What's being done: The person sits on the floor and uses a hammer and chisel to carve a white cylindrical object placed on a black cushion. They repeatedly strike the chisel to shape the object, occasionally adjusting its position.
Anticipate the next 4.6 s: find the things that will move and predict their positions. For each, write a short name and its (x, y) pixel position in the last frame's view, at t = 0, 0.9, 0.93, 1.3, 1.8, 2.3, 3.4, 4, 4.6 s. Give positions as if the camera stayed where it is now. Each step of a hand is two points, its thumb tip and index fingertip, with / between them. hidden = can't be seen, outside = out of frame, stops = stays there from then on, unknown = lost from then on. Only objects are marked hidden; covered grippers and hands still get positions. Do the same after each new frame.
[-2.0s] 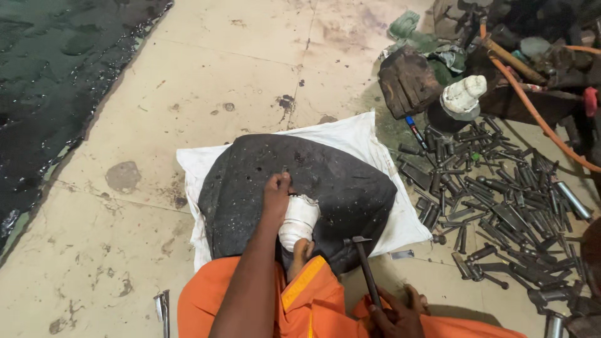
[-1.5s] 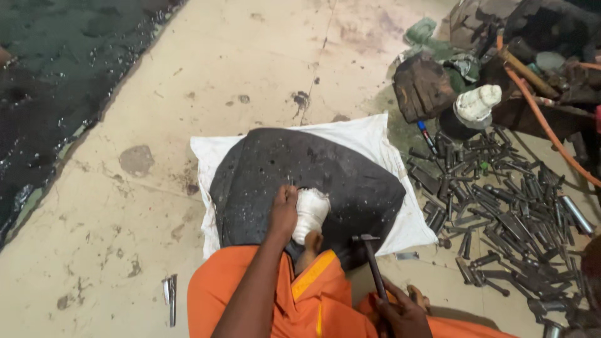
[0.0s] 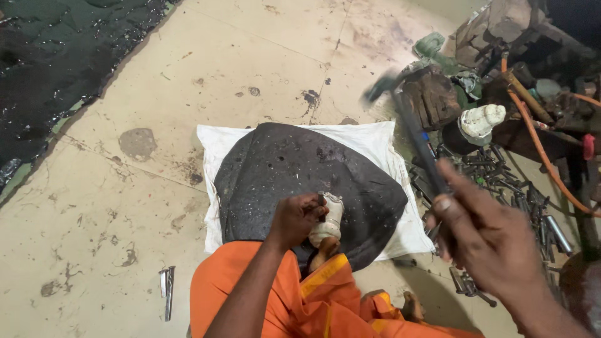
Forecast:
hammer with dark handle: (411, 131) (335, 200) (338, 195) (343, 180) (327, 97) (351, 192) (372, 229) (409, 196) (434, 215)
small metal chisel: (320, 205) (310, 217) (310, 218) (307, 217) (307, 217) (316, 213) (325, 222) (331, 220) (336, 222)
left hand: (324, 208)/(324, 204) (315, 220)/(316, 216) (315, 220)/(315, 216) (312, 221)/(312, 219) (314, 220)/(314, 218) (320, 218)/(322, 213) (327, 222)/(326, 217) (333, 224)/(332, 215) (335, 223)/(336, 214)
right hand: (440, 212)/(437, 175) (388, 215)/(379, 203) (389, 206)/(380, 191) (373, 193)/(364, 174) (379, 179)/(371, 151) (392, 214)/(385, 196) (413, 266)/(407, 239) (432, 270)/(431, 235) (444, 287)/(447, 260)

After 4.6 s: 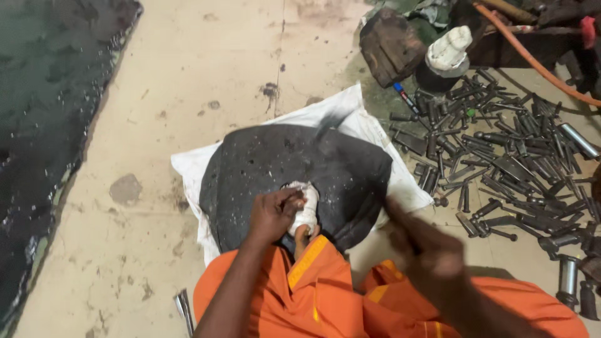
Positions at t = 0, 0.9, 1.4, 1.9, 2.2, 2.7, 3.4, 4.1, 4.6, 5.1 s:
hammer with dark handle: (362, 164) (386, 206) (385, 206) (370, 223) (373, 222) (371, 225) (342, 182) (293, 149) (312, 197) (342, 198)
small metal chisel: (300, 197) (308, 196) (314, 198) (321, 197) (324, 199) (330, 200) (291, 191) (282, 198) (286, 198) (293, 199)
left hand: (298, 199)/(298, 190) (304, 203)/(308, 190) (311, 206)/(315, 192) (312, 206)/(320, 196) (316, 206)/(322, 197) (318, 206)/(330, 194) (290, 198)/(291, 190) (285, 202)/(287, 200) (290, 201)/(291, 198) (294, 202)/(295, 194)
right hand: (387, 231)/(384, 204) (396, 255)/(394, 230) (399, 258)/(400, 242) (385, 272)/(389, 250) (388, 271)/(395, 250) (383, 279)/(390, 255) (374, 225)/(368, 188) (340, 225)/(326, 180) (372, 241)/(342, 205) (370, 247)/(364, 222)

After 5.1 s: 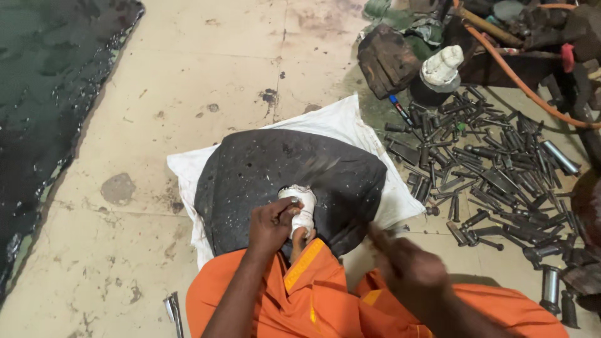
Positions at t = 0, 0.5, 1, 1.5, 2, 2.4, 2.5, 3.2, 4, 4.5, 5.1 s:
hammer with dark handle: (346, 202) (360, 205) (365, 218) (385, 231) (367, 243) (371, 242) (372, 243) (334, 194) (325, 185) (330, 204) (341, 210)
small metal chisel: (294, 204) (302, 206) (307, 208) (292, 182) (272, 173) (263, 181) (254, 186) (274, 204) (280, 204) (287, 205) (295, 203)
left hand: (294, 207)/(296, 199) (299, 209)/(301, 200) (305, 215)/(307, 203) (294, 189)/(296, 181) (274, 171)/(281, 177) (263, 181)/(265, 183) (254, 185)/(256, 188) (281, 213)/(281, 208) (285, 210)/(285, 207) (289, 211)/(288, 209) (292, 212)/(295, 203)
right hand: (371, 250)/(367, 226) (378, 260)/(380, 235) (377, 264)/(381, 245) (387, 270)/(396, 249) (374, 278)/(381, 260) (381, 282)/(385, 265) (381, 282)/(387, 264) (371, 236)/(363, 203) (361, 225)/(350, 194) (367, 245)/(355, 215) (374, 255)/(370, 228)

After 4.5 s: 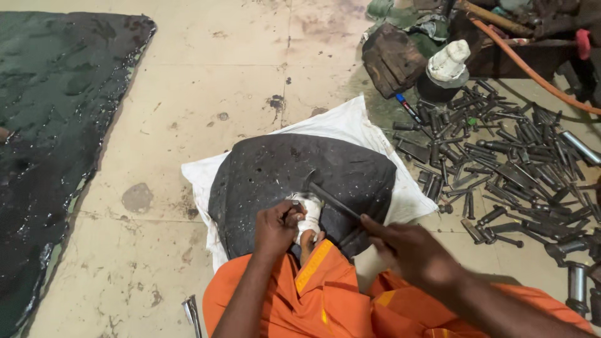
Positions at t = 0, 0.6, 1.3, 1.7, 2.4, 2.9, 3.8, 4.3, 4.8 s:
hammer with dark handle: (336, 204) (348, 209) (375, 201) (373, 210) (392, 229) (379, 245) (329, 205) (293, 163) (282, 183)
small metal chisel: (296, 207) (304, 205) (313, 205) (317, 206) (325, 208) (326, 204) (298, 199) (289, 204) (283, 209)
left hand: (298, 213)/(297, 211) (301, 214)/(304, 205) (310, 217)/(312, 207) (310, 222)/(314, 210) (317, 222)/(321, 213) (314, 225)/(320, 202) (299, 209)/(299, 205) (291, 210)/(295, 209) (287, 212)/(292, 209)
right hand: (375, 244)/(362, 214) (382, 253)/(377, 226) (394, 255)/(395, 232) (386, 267)/(388, 249) (393, 274)/(400, 255) (384, 285)/(391, 262) (372, 248)/(361, 218) (346, 217)/(326, 187) (336, 211)/(322, 199)

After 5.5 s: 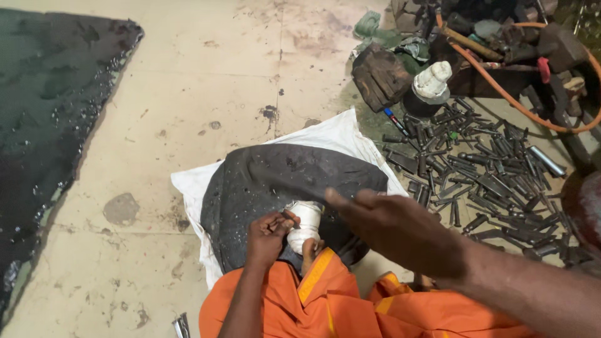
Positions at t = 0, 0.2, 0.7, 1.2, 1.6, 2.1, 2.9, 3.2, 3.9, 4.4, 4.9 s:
hammer with dark handle: (293, 188) (308, 184) (332, 185) (296, 181) (295, 185) (361, 207) (349, 204) (349, 208) (381, 198) (366, 221) (382, 218)
small metal chisel: (284, 218) (286, 216) (264, 241) (282, 236) (272, 233) (293, 216) (303, 214) (303, 214) (312, 213) (315, 214) (319, 215)
left hand: (291, 221)/(294, 219) (293, 221)/(296, 218) (275, 238)/(278, 238) (292, 238)/(293, 239) (283, 233)/(283, 233) (300, 220)/(300, 216) (304, 219)/(305, 213) (305, 219)/(305, 216) (310, 220)/(311, 211) (312, 222)/(314, 210) (315, 224)/(321, 211)
right hand: (361, 223)/(333, 198) (371, 226)/(348, 197) (331, 213)/(329, 203) (308, 209)/(317, 204) (312, 207)/(314, 192) (390, 246)/(384, 218) (391, 246)/(377, 214) (392, 257)/(381, 225) (405, 253)/(404, 227) (394, 264)/(392, 240) (405, 270)/(408, 244)

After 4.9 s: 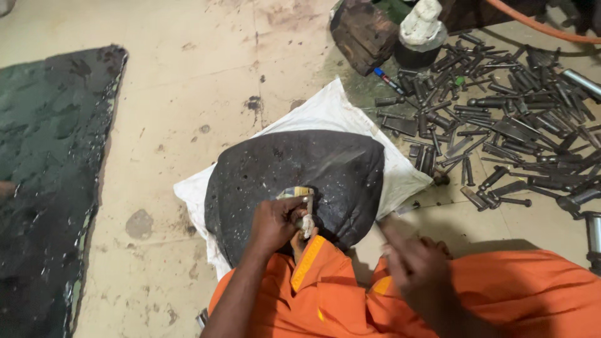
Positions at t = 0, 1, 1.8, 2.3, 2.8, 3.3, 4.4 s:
hammer with dark handle: (362, 197) (376, 205) (324, 199) (374, 219) (372, 175) (374, 189) (340, 214)
small metal chisel: (303, 203) (271, 202) (276, 209) (289, 212) (287, 209) (286, 209) (300, 209)
left hand: (301, 213)/(304, 198) (275, 207)/(276, 197) (284, 211)/(287, 208) (291, 213)/(292, 208) (290, 211)/(292, 206) (289, 211)/(289, 206) (297, 216)/(297, 204)
right hand: (392, 248)/(393, 221) (391, 245)/(390, 206) (368, 253)/(356, 223) (385, 260)/(382, 233) (402, 236)/(405, 203) (399, 241)/(399, 208) (374, 269)/(370, 240)

